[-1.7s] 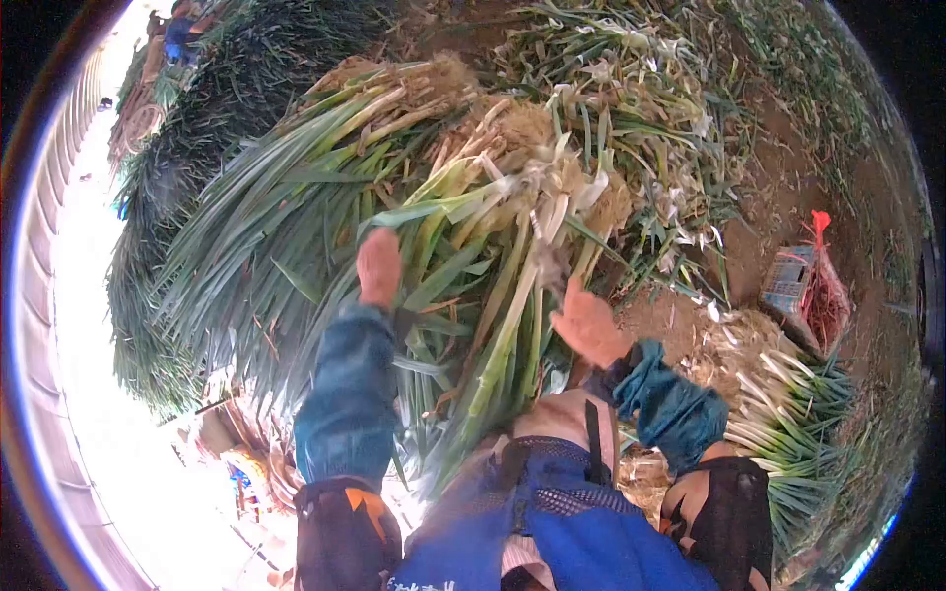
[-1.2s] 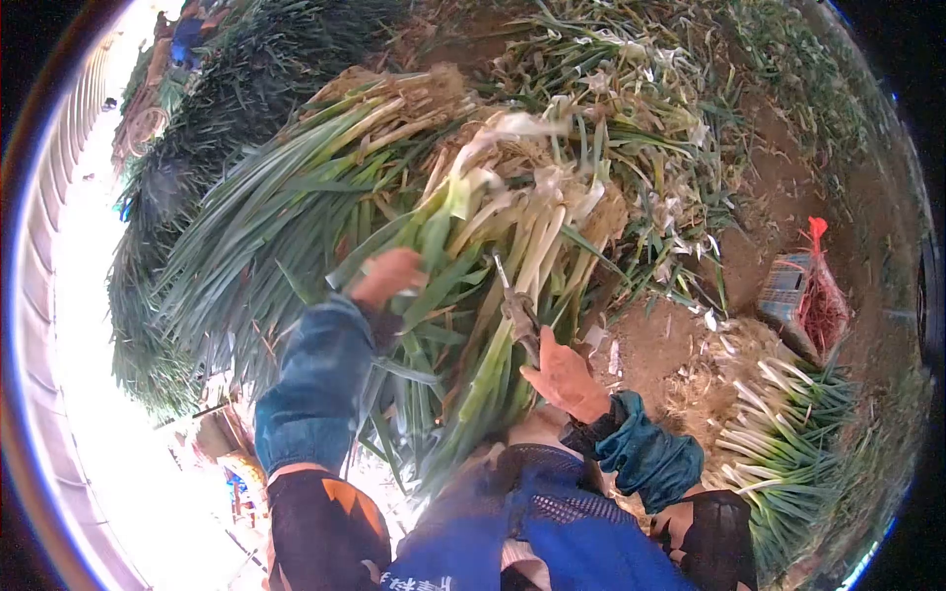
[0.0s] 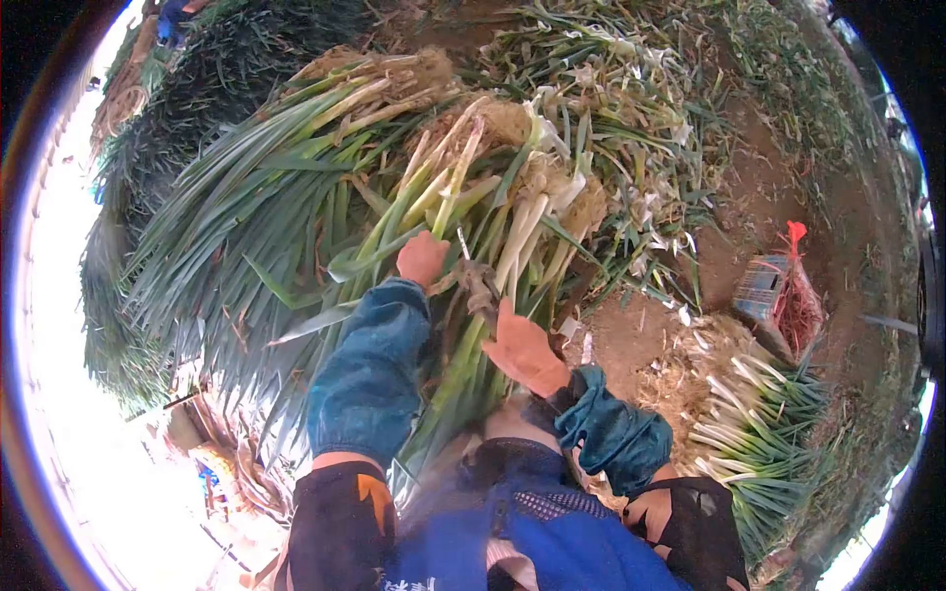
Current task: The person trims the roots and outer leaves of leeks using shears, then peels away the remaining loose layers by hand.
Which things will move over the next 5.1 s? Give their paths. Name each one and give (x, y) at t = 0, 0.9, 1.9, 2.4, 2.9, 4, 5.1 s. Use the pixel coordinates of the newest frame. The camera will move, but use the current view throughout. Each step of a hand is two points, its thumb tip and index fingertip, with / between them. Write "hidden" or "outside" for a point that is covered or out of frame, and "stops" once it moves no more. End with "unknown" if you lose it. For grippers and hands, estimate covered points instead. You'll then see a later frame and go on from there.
grey metal trimming tool: (477, 287) (492, 264) (494, 279) (511, 293) (539, 277) (473, 334) (438, 287)
leek with white stalk: (440, 222) (433, 296) (441, 317) (461, 292) (482, 330) hidden hidden
slender leek: hidden hidden hidden hidden hidden (438, 299) (409, 364)
left hand: (445, 247)/(431, 248) (431, 321)/(425, 304) (441, 344)/(434, 321) (463, 316)/(454, 287) (491, 354)/(479, 334) (444, 341)/(426, 329) (419, 386)/(416, 379)
right hand: (486, 342)/(508, 305) (490, 316)/(512, 291) (502, 324)/(518, 306) (509, 340)/(532, 316) (537, 320)/(557, 306) (487, 383)/(505, 353) (454, 330)/(470, 298)

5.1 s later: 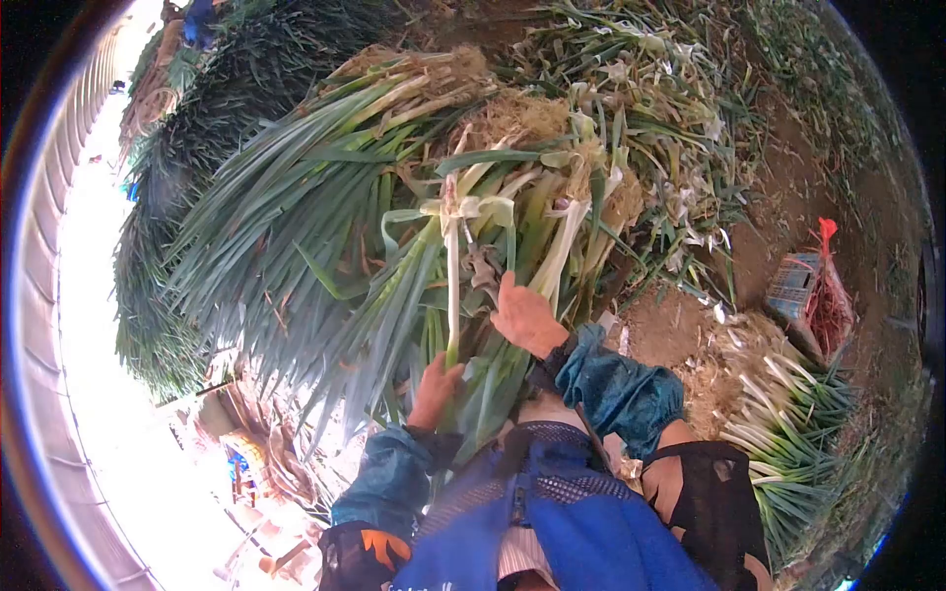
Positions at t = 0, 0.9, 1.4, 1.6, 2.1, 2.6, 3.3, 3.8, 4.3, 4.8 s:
grey metal trimming tool: (482, 272) (488, 274) (572, 258) (561, 281) (517, 337) (521, 315) (532, 281) (539, 247) (569, 259) (530, 286)
slender leek: (452, 347) (456, 353) (543, 288) (543, 288) hidden hidden hidden hidden hidden hidden
thick leek: hidden hidden hidden (443, 225) (496, 278) (488, 275) (486, 284) (484, 309) (510, 248) (550, 274)
left hand: (461, 368)/(458, 363) (464, 382)/(463, 370) (508, 293)/(508, 286) (441, 228)/(429, 228) (493, 304)/(473, 292) (478, 305)/(462, 297) (475, 321)/(456, 311) (479, 344)/(460, 334) (497, 286)/(478, 278) (457, 296)/(451, 297)
right hand: (497, 314)/(513, 284) (503, 311)/(518, 282) (568, 301)/(589, 278) (561, 330)/(584, 302) (528, 394)/(544, 349) (532, 367)/(548, 331) (540, 333)/(555, 308) (545, 285)/(558, 270) (566, 308)/(590, 276) (538, 337)/(556, 311)

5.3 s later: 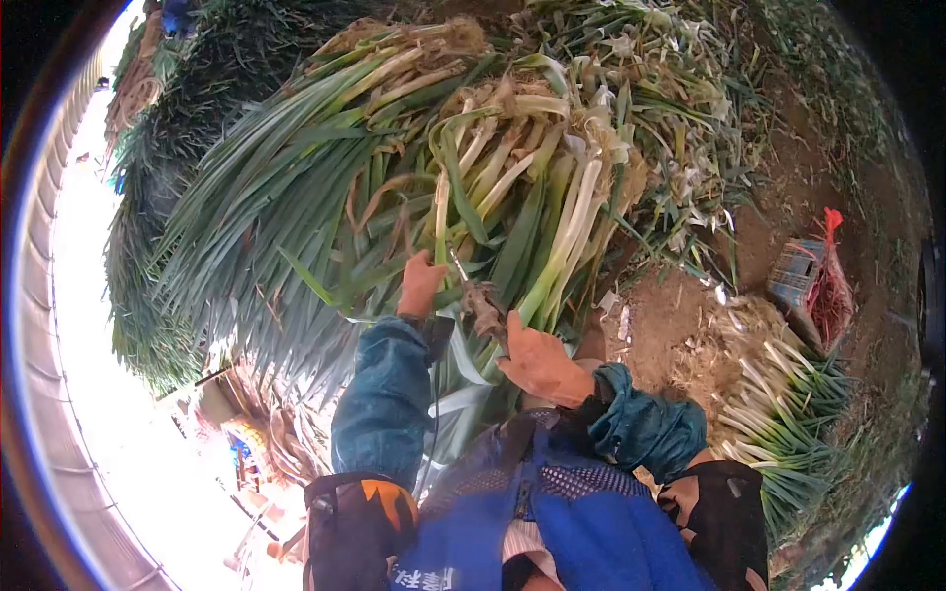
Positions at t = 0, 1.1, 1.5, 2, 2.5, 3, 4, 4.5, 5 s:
grey metal trimming tool: (480, 309) (490, 226) (479, 216) (547, 283) (529, 274) (539, 322) (556, 315) (537, 306) (543, 264)
slender leek: (440, 248) (464, 305) (463, 308) (522, 311) hidden hidden hidden hidden hidden
thin curved leek: hidden hidden hidden hidden hidden (501, 252) (504, 249) (489, 272) (493, 299)
left hand: (446, 266)/(437, 266) (469, 333)/(463, 322) (470, 341)/(464, 324) (512, 336)/(506, 330) (469, 233)/(463, 233) (495, 279)/(481, 275) (495, 282)/(493, 280) (493, 284)/(486, 286) (493, 307)/(492, 311)
right hand: (502, 362)/(517, 317) (502, 264)/(518, 240) (499, 253)/(513, 229) (560, 328)/(575, 303) (534, 323)/(551, 298) (546, 377)/(562, 342) (554, 372)/(583, 335) (545, 344)/(561, 322) (546, 308)/(563, 288)

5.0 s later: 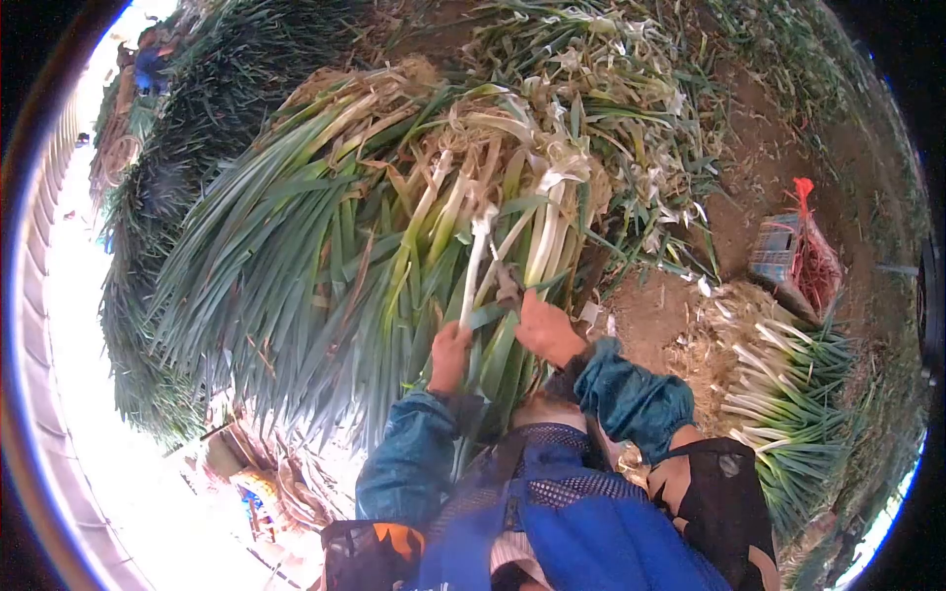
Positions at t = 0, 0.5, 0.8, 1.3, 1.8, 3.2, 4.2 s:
grey metal trimming tool: (507, 284) (548, 298) (550, 301) (570, 288) (513, 248) (489, 347) (492, 312)
thin curved leek: (466, 324) (508, 302) (507, 315) (506, 326) (487, 337) (495, 317) (495, 317)
leek with white stalk: hidden hidden hidden hidden hidden (450, 273) (455, 294)
left hand: (467, 331)/(467, 336) (508, 311)/(503, 306) (505, 330)/(499, 322) (504, 343)/(500, 335) (498, 377)/(486, 351) (443, 300)/(451, 300) (449, 297)/(450, 304)
right hand: (515, 325)/(531, 304) (551, 343)/(574, 316) (556, 346)/(579, 327) (573, 324)/(591, 305) (518, 292)/(522, 274) (514, 391)/(522, 354) (506, 358)/(513, 328)

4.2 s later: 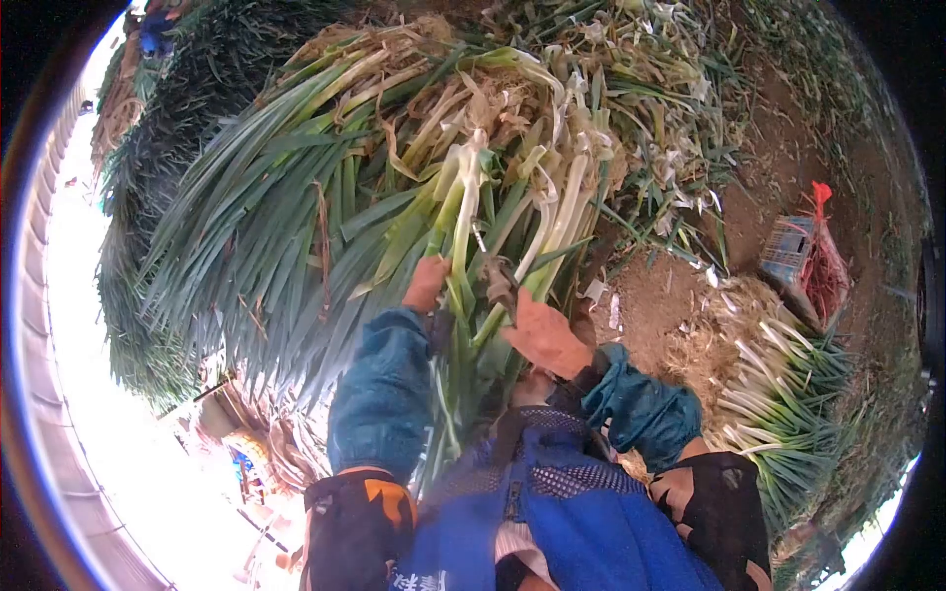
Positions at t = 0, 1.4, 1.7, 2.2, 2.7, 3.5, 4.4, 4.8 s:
grey metal trimming tool: (497, 282) (462, 291) (466, 248) (476, 287) (467, 262) (494, 304) (490, 311) (486, 259)
leek with white stalk: (458, 260) (422, 303) (413, 311) (444, 252) (492, 262) stops
thick leek: hidden hidden hidden hidden (443, 218) (464, 225) (451, 323) (450, 332)
left hand: (451, 263)/(452, 271) (436, 325)/(433, 326) (436, 332)/(436, 337) (467, 273)/(460, 271) (452, 280)/(447, 267) (447, 271)/(437, 267) (458, 354)/(452, 348) (456, 351)/(450, 351)
right hand: (508, 333)/(518, 302) (489, 341)/(501, 305) (487, 292)/(498, 264) (504, 328)/(519, 299) (488, 301)/(503, 282) (515, 355)/(531, 316) (510, 359)/(525, 329) (504, 296)/(514, 279)

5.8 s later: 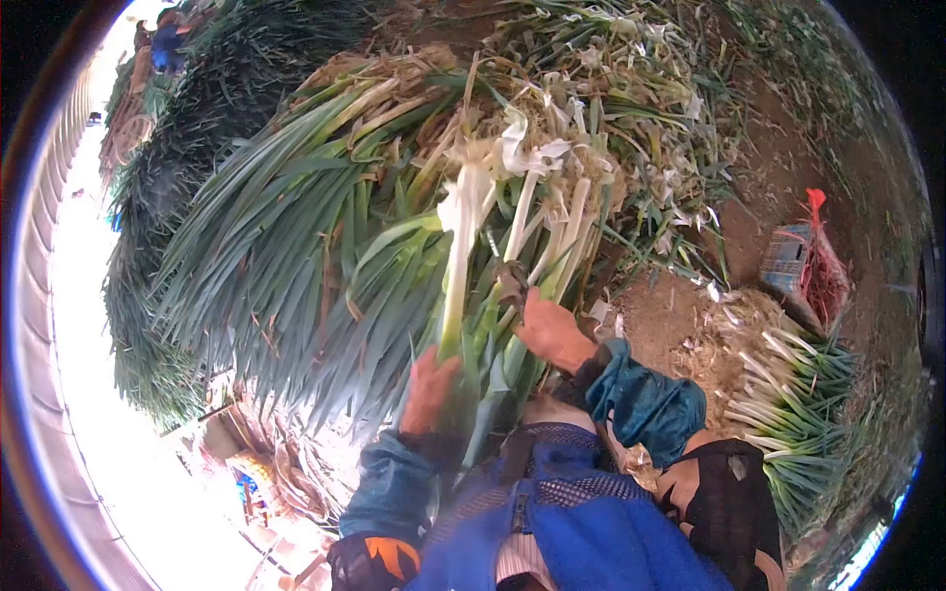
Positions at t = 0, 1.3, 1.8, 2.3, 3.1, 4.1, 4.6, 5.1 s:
grey metal trimming tool: (511, 284) (528, 292) (534, 315) (510, 325) (541, 281) (535, 299) (536, 278) (560, 238)
thick leek: (451, 328) (511, 282) (511, 282) (511, 282) (511, 282) (511, 282) (511, 282) hidden
leek with white stalk: hidden (465, 244) (469, 249) (470, 266) (458, 266) (487, 291) (493, 297) (523, 281)
left hand: (458, 359)/(453, 352) (451, 272)/(450, 265) (456, 282)/(453, 278) (455, 310)/(451, 291) (441, 102)/(435, 108) (491, 304)/(486, 303) (498, 311)/(500, 309) (525, 299)/(525, 281)
right hand: (519, 324)/(536, 305) (542, 340)/(555, 299) (544, 367)/(563, 322) (532, 378)/(545, 341) (547, 337)/(565, 298) (547, 343)/(566, 315) (543, 320)/(563, 289) (561, 281)/(582, 263)

